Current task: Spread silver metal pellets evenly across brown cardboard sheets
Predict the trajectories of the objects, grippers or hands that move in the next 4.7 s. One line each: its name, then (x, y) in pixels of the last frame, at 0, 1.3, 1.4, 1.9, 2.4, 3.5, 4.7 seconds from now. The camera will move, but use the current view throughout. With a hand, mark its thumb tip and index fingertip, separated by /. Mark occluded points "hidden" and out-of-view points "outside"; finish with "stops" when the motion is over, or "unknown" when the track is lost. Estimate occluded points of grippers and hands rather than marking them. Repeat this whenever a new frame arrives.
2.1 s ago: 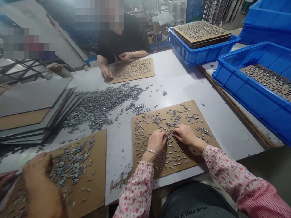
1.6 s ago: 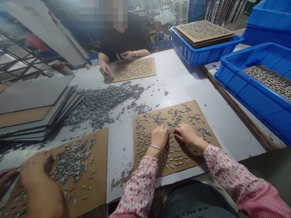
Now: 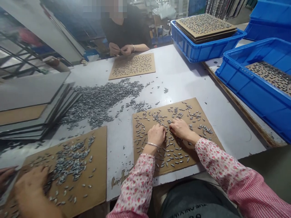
silver metal pellets: (167, 127) (161, 128) (161, 128) (160, 125) (162, 124) (157, 121) (154, 123)
left hand: (165, 131)/(164, 132) (160, 128)/(159, 131) (160, 129)/(159, 132) (154, 127)/(155, 128) (161, 124)/(160, 127) (149, 127)/(151, 126) (152, 127)/(153, 126)
right hand: (171, 129)/(171, 129) (163, 129)/(165, 129) (162, 129)/(164, 131) (164, 123)/(165, 123) (165, 125)/(166, 125) (163, 123)/(163, 122) (157, 124)/(158, 125)

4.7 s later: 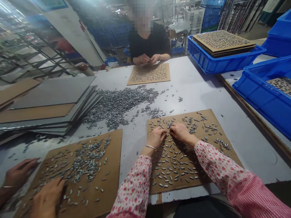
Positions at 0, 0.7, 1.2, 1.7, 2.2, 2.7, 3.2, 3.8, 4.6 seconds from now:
silver metal pellets: (168, 131) (166, 130) (165, 127) (164, 131) (158, 125) (161, 125) (161, 124) (163, 122) (161, 126)
left hand: (166, 134)/(167, 134) (158, 133)/(159, 134) (163, 127)/(163, 129) (163, 135)/(162, 136) (153, 127)/(154, 127) (156, 128)/(157, 129) (159, 128)/(160, 129) (160, 123)/(159, 124) (160, 126)/(160, 127)
right hand: (171, 132)/(171, 132) (171, 132)/(171, 133) (169, 127)/(169, 128) (167, 133)/(167, 133) (161, 125)/(161, 125) (166, 123)/(166, 123) (164, 123)/(164, 124) (165, 121)/(165, 121) (163, 128)/(164, 128)

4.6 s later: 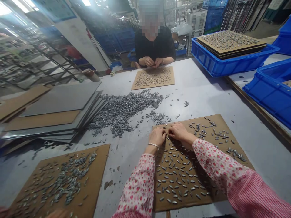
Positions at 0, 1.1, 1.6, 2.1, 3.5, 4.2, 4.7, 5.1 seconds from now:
silver metal pellets: (167, 132) (164, 129) (164, 127) (165, 128) (168, 130) (168, 129) stops
left hand: (166, 132)/(166, 133) (161, 130)/(161, 131) (160, 130)/(160, 131) (162, 130)/(162, 130) (160, 134)/(160, 135) (166, 131)/(167, 130) stops
right hand: (169, 134)/(170, 134) (168, 128)/(167, 127) (167, 125)/(166, 125) (168, 123)/(168, 124) (174, 123)/(174, 125) (170, 128)/(171, 129) (175, 126)/(175, 127) (171, 125)/(169, 125)

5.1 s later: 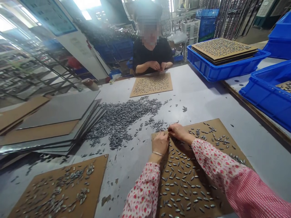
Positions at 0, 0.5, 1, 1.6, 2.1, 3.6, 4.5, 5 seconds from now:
silver metal pellets: (169, 134) (165, 135) (169, 134) (167, 138) (176, 138) (173, 136) (175, 138) (174, 139)
left hand: (168, 137)/(168, 139) (159, 138)/(160, 137) (169, 136)/(168, 137) (163, 143)/(164, 143) (173, 139)/(173, 140) (171, 137)/(172, 137) (174, 141)/(173, 141) (172, 142)/(172, 141)
right hand: (171, 131)/(169, 132) (170, 132)/(169, 133) (172, 136)/(173, 137) (171, 138)/(171, 139) (179, 134)/(179, 134) (172, 131)/(173, 132) (177, 140)/(178, 139) (177, 140)/(177, 140)

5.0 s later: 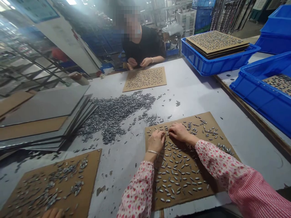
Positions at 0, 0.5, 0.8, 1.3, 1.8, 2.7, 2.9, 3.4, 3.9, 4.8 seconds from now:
silver metal pellets: (167, 133) (168, 133) (168, 133) (171, 135) (174, 135) (177, 139) (182, 141) (185, 140) (187, 139) (182, 137)
left hand: (164, 136)/(165, 135) (166, 133)/(166, 133) (167, 132)/(167, 132) (169, 138)/(169, 139) (172, 136)/(171, 137) (175, 139)/(175, 141) (176, 141)/(176, 141) (183, 142)/(183, 142) (185, 140)/(183, 142) (177, 135)/(176, 135)
right hand: (169, 134)/(170, 133) (170, 137)/(171, 136) (171, 137)/(171, 136) (175, 134)/(174, 134) (176, 139)/(177, 139) (179, 144)/(180, 144) (185, 139)/(185, 140) (186, 146)/(188, 144) (189, 143)/(190, 143) (187, 136)/(187, 136)

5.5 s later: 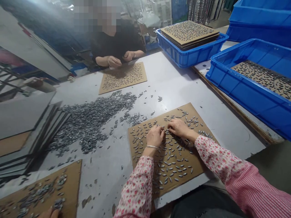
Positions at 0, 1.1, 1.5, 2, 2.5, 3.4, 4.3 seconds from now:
silver metal pellets: (166, 130) (165, 131) (163, 130) (161, 127) (158, 126) (158, 125) (156, 122)
left hand: (163, 130)/(163, 131) (162, 134)/(162, 134) (159, 131)/(159, 131) (160, 128)/(160, 130) (153, 129)/(154, 130) (157, 127)/(157, 129) (155, 124)/(154, 126)
right hand: (169, 129)/(169, 129) (167, 131)/(168, 132) (165, 130)/(167, 131) (164, 125)/(165, 125) (162, 123)/(163, 124) (160, 123)/(160, 123) (158, 121)/(158, 121)

